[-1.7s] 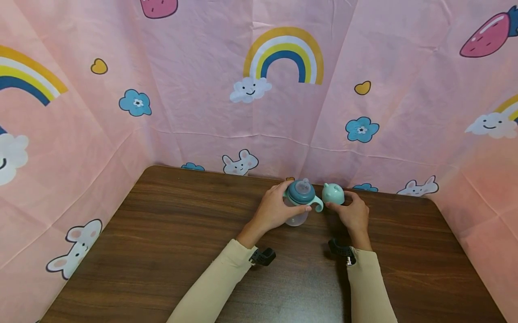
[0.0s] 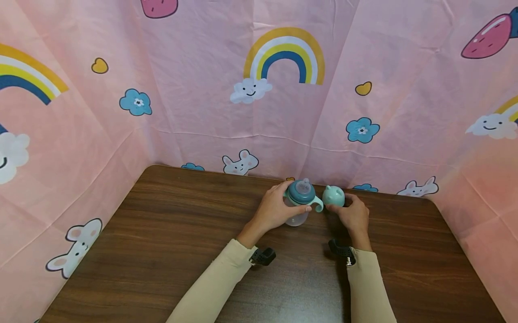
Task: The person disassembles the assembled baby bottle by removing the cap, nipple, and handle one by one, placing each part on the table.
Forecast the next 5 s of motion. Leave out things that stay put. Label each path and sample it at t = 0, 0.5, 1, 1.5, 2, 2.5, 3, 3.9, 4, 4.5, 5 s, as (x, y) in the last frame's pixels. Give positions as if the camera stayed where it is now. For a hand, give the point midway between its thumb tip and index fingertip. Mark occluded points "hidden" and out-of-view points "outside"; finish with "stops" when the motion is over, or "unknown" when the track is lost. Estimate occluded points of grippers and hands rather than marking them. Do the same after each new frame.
right hand: (328, 199) (328, 201) (328, 203) (328, 203) (328, 203) (328, 203) (330, 200) (331, 183) (328, 182) (307, 185) (293, 191)

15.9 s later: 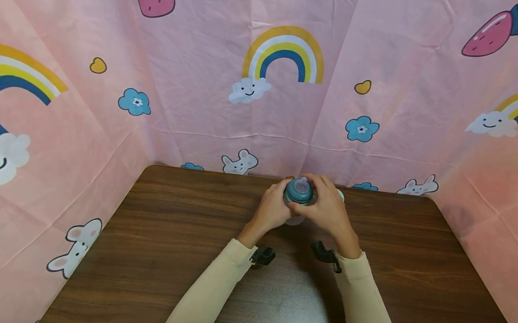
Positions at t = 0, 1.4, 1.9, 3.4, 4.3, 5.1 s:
bottle nipple with teal screw ring: (299, 189) (299, 189) (300, 189) (302, 186) (315, 180) (336, 181)
right hand: (288, 190) (289, 189) (288, 189) (292, 186) (306, 180) (327, 179)

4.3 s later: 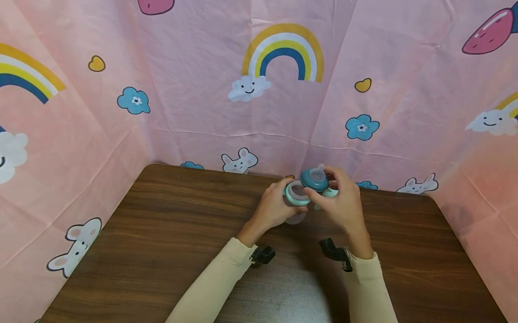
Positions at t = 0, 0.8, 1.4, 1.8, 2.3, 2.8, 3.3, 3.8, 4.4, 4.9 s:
bottle nipple with teal screw ring: (315, 179) (335, 179) (343, 183) (349, 185) (355, 189) (358, 193) (359, 199) (357, 204) stops
right hand: (306, 179) (327, 178) (334, 183) (340, 185) (347, 188) (350, 193) (350, 198) (349, 204) stops

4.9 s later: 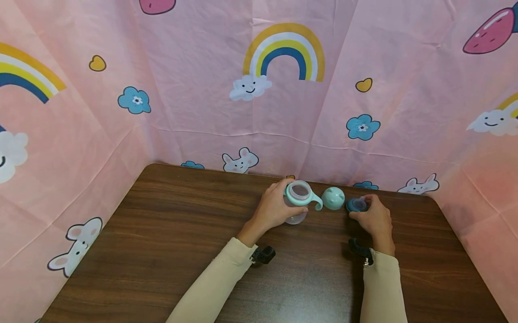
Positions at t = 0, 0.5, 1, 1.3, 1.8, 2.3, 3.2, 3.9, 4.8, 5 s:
right hand: (349, 205) (349, 205) (349, 205) (348, 205) (352, 200) (353, 186) (307, 197) stops

